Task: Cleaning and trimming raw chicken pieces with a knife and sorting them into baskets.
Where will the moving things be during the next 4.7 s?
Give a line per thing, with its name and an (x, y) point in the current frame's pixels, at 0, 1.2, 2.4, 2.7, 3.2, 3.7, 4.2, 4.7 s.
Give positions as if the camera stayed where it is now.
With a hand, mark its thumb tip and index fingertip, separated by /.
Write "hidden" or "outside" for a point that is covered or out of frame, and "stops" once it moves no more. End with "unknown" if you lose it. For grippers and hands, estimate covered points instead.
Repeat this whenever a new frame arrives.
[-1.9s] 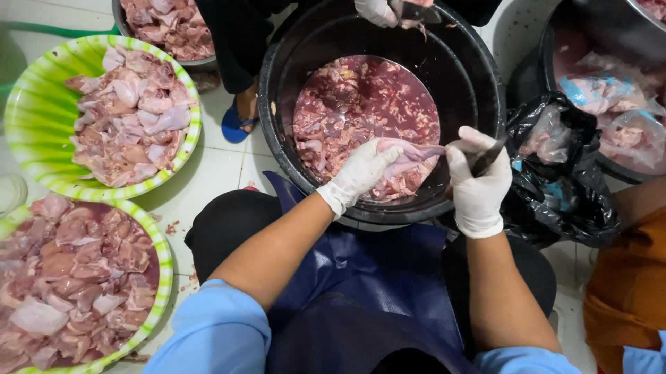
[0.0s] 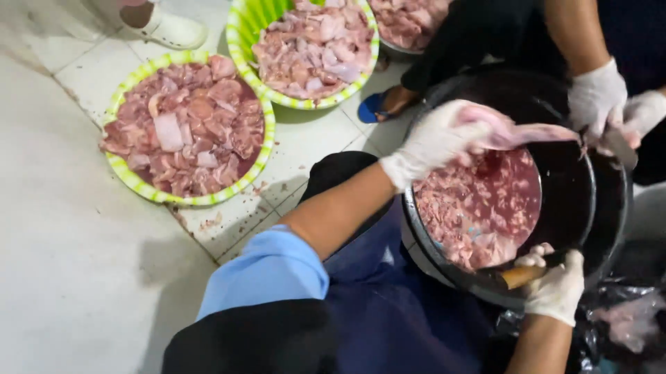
knife with wooden handle: (502, 278) hidden (521, 301) (594, 336) outside (634, 285) (642, 285) (640, 323)
long raw chicken piece: (502, 130) (487, 258) (259, 121) (258, 95) (255, 46) stops
left hand: (495, 130)/(511, 137) (516, 257)/(523, 253) (246, 111)/(241, 111) (271, 15)/(264, 15) (495, 110)/(482, 105) (458, 204)/(460, 203) (456, 200)/(458, 207) (462, 209)/(455, 210)
right hand: (572, 246)/(554, 249) (562, 253)/(568, 255) (547, 282)/(528, 278) (624, 317)/(593, 288) outside outside/(639, 261) outside/(639, 270) (664, 331)/(636, 304)

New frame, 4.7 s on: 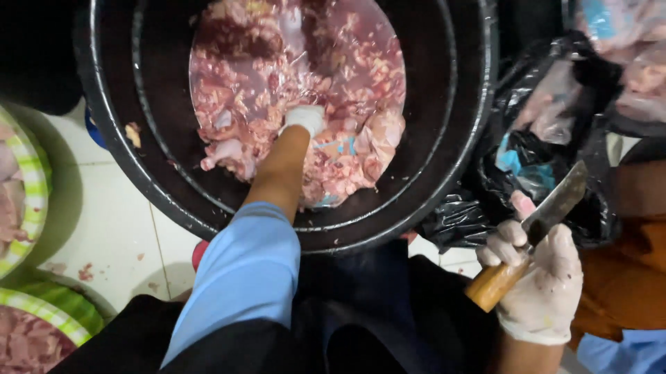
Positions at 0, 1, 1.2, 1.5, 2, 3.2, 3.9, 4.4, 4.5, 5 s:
knife with wooden handle: (531, 235) (386, 239) (384, 255) (396, 247) (348, 285) hidden hidden hidden (358, 277) hidden
pink raw chicken piece: hidden (373, 218) (361, 240) (349, 242) (313, 261) (335, 253) (343, 236) (335, 249) stops
left hand: (318, 125)/(315, 128) (350, 225)/(365, 214) (339, 241)/(350, 240) (331, 233)/(341, 210) (315, 241)/(314, 211) (333, 244)/(333, 220) (354, 231)/(352, 201) (348, 228)/(345, 194) (348, 219)/(345, 185) (347, 233)/(346, 210)
right hand: (560, 234)/(518, 200) (400, 210)/(376, 214) (377, 242)/(370, 242) (367, 240)/(381, 235) (352, 267)/(339, 268) (341, 267)/(355, 226) (363, 226)/(358, 205) (358, 270)/(352, 232) (360, 276)/(350, 238) (350, 276)/(353, 237)

